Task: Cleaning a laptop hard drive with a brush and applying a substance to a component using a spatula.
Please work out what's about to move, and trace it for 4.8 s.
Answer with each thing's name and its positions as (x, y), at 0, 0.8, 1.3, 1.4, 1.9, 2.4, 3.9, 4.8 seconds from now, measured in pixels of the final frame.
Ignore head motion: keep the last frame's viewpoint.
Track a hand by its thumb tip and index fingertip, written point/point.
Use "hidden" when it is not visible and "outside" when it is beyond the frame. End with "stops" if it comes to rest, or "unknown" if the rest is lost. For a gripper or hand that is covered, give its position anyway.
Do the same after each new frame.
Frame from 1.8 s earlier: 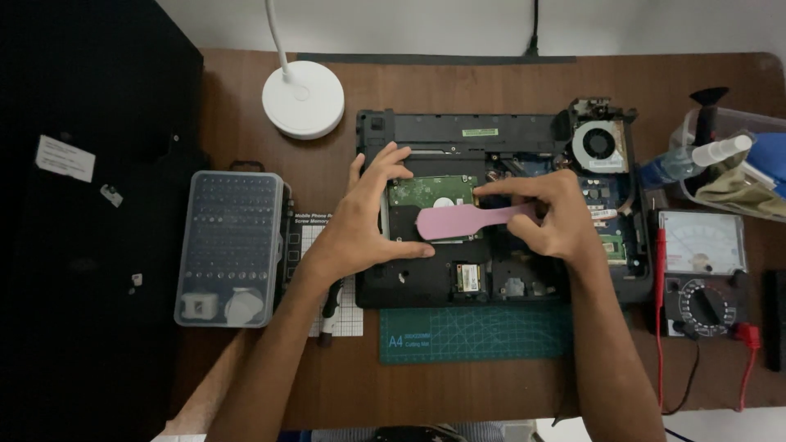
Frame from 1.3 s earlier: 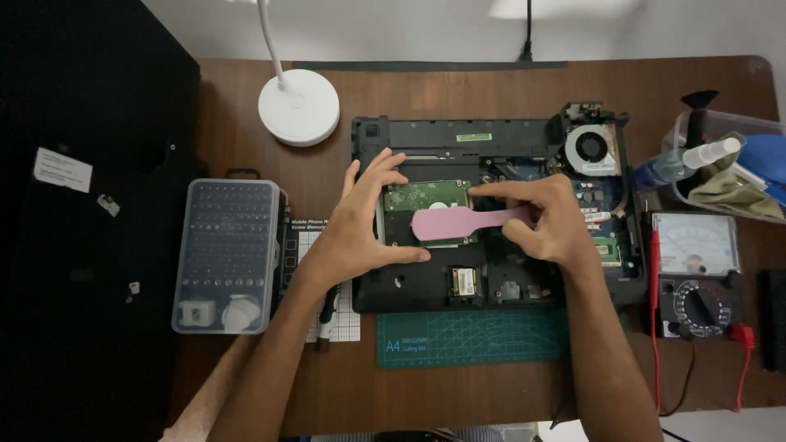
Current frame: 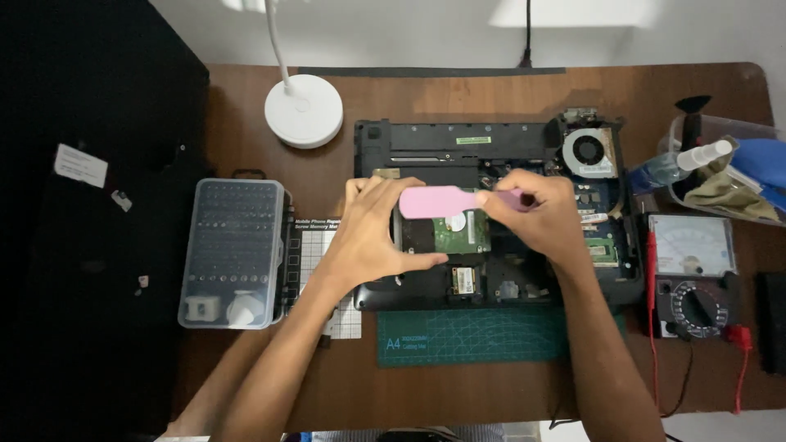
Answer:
pink brush: (467, 200) (467, 223) (460, 219) (469, 200) (487, 208) (487, 208) (495, 215) (503, 210)
left hand: (441, 262)/(423, 186) (441, 256)/(419, 179) (434, 254)/(398, 146) (439, 256)/(415, 161) (439, 254)/(423, 178) stops
right hand: (478, 198)/(493, 209) (474, 184)/(512, 219) (465, 187)/(503, 220) (494, 166)/(514, 207) (506, 180)/(521, 208) (503, 176)/(519, 205) (520, 179)/(537, 201) (532, 150)/(528, 169)

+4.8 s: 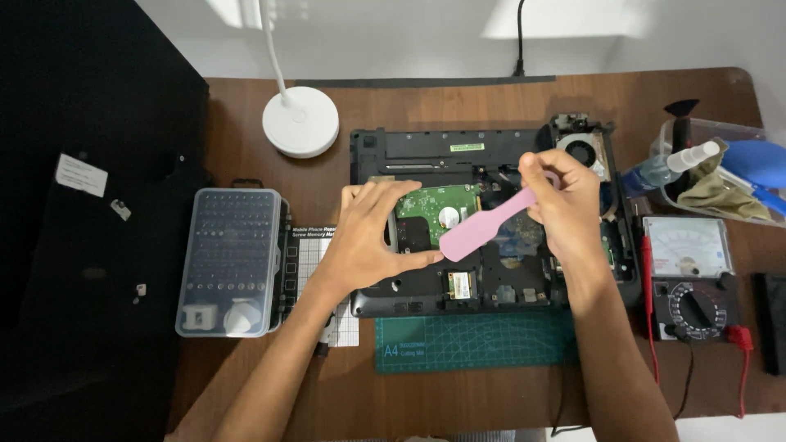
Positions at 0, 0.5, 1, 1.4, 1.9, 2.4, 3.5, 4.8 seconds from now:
pink brush: (499, 216) (490, 200) (528, 184) (541, 178) (525, 176) (533, 208) (491, 195) (461, 225)
left hand: (439, 260)/(421, 186) (437, 259)/(419, 187) (438, 259)/(420, 187) (438, 258)/(420, 185) (441, 258)/(421, 185) (439, 257)/(421, 185) (439, 257)/(421, 186) (410, 263)/(408, 162)
right hand: (525, 156)/(522, 175) (520, 164)/(498, 166) (582, 149)/(561, 165) (607, 146)/(577, 160) (582, 145)/(555, 162) (581, 149)/(551, 180) (507, 176)/(515, 182) (470, 201)/(497, 229)

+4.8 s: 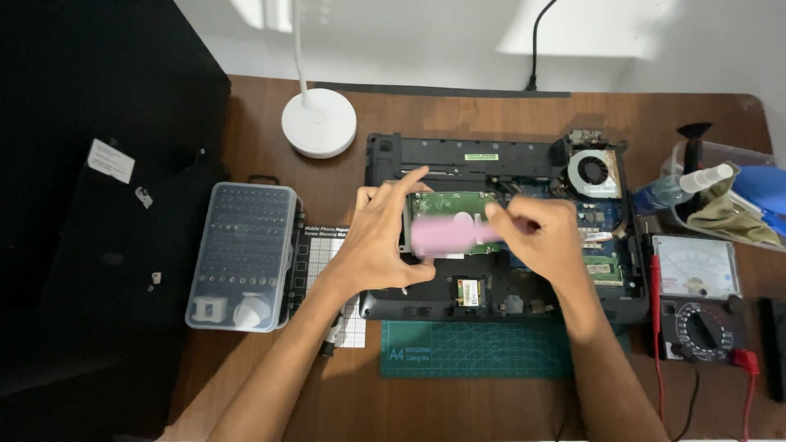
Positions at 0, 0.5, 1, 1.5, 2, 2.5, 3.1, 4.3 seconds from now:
pink brush: (474, 233) (477, 218) (483, 215) (471, 221) (471, 217) (487, 199) (480, 203) (488, 210)
left hand: (422, 267)/(427, 168) (424, 267)/(429, 173) (424, 266)/(430, 172) (422, 263)/(428, 171) (421, 265)/(427, 173) (437, 269)/(438, 192) (454, 266)/(447, 188) (446, 252)/(445, 183)
right hand: (485, 209)/(509, 239) (487, 202)/(504, 231) (503, 194)/(527, 225) (473, 207)/(523, 222) (475, 212)/(510, 227) (483, 175)/(517, 207) (470, 184)/(524, 209) (501, 176)/(533, 208)

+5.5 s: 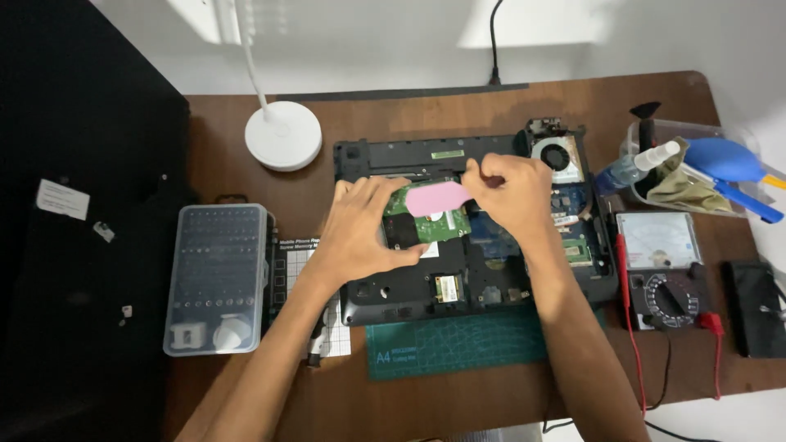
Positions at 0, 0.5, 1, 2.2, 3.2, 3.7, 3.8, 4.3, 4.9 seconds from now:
pink brush: (459, 194) (446, 209) (438, 203) (441, 199) (438, 202) (436, 203) (439, 200) (434, 222) (444, 213)
left hand: (418, 251)/(410, 183) (420, 252)/(404, 171) (416, 254)/(394, 158) (396, 252)/(386, 155) (397, 255)/(397, 160) (398, 255)/(398, 161) (397, 255)/(397, 161) (397, 257)/(397, 161) (397, 254)/(402, 169)
right hand: (477, 158)/(498, 194) (444, 175)/(475, 205) (431, 184)/(477, 202) (451, 165)/(478, 191) (438, 179)/(479, 195) (432, 182)/(463, 190) (437, 184)/(469, 196) (427, 202)/(471, 213) (452, 179)/(488, 211)

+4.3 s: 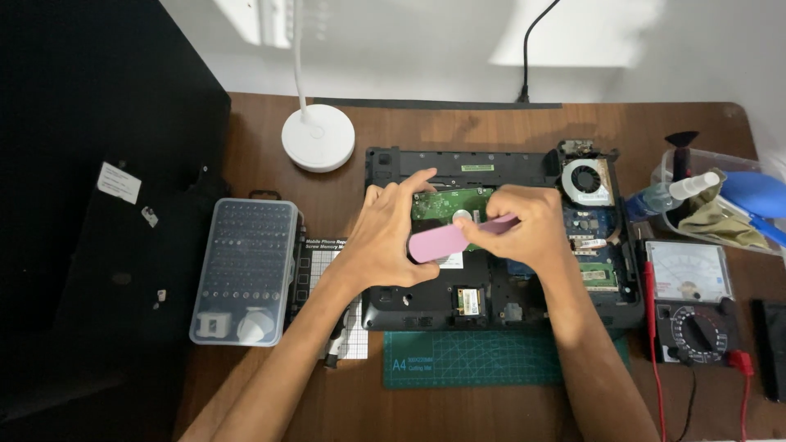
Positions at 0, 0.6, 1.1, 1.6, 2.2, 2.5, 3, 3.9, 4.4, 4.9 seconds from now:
pink brush: (464, 235) (473, 226) (482, 227) (473, 219) (461, 236) (463, 237) (470, 238) (471, 197) (466, 199) (483, 220)
left hand: (424, 266)/(433, 171) (423, 263)/(436, 180) (424, 261)/(436, 179) (424, 265)/(435, 184) (433, 269)/(438, 183) (436, 271)/(437, 175) (456, 302)/(443, 175) (443, 258)/(424, 163) (427, 260)/(417, 172) (416, 255)/(424, 173)
right hand: (459, 214)/(502, 229) (484, 194)/(518, 228) (488, 192)/(511, 215) (482, 183)/(504, 214) (463, 199)/(496, 228) (467, 198)/(500, 227) (476, 202)/(503, 227) (472, 187)/(514, 202) (464, 192)/(502, 204) (503, 186)/(521, 207)

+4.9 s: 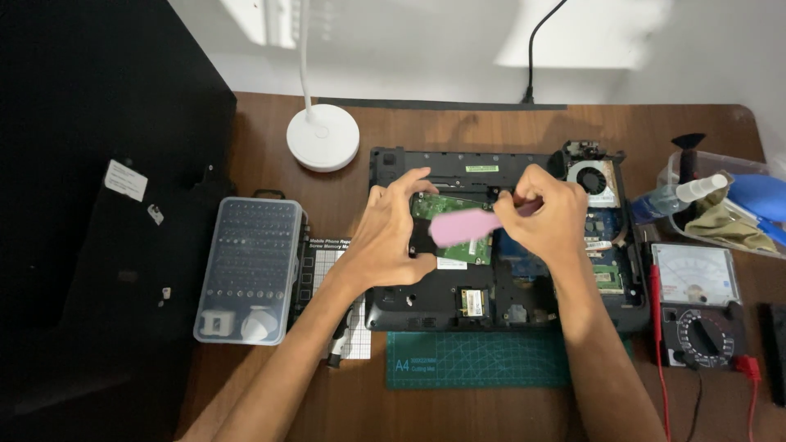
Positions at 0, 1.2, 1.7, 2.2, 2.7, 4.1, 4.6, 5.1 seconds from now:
pink brush: (486, 221) (499, 200) (491, 227) (492, 210) (496, 206) (486, 211) (487, 201) (488, 202)
left hand: (419, 256)/(428, 173) (426, 255)/(433, 177) (425, 257)/(432, 179) (427, 257)/(432, 180) (431, 257)/(434, 179) (430, 257)/(431, 180) (434, 256)/(440, 189) (427, 258)/(438, 194)
right hand: (507, 187)/(525, 208) (521, 161)/(541, 207) (496, 180)/(523, 221) (497, 175)/(528, 211) (484, 196)/(530, 216) (472, 212)/(532, 222) (475, 199)/(537, 214) (471, 206)/(540, 221)

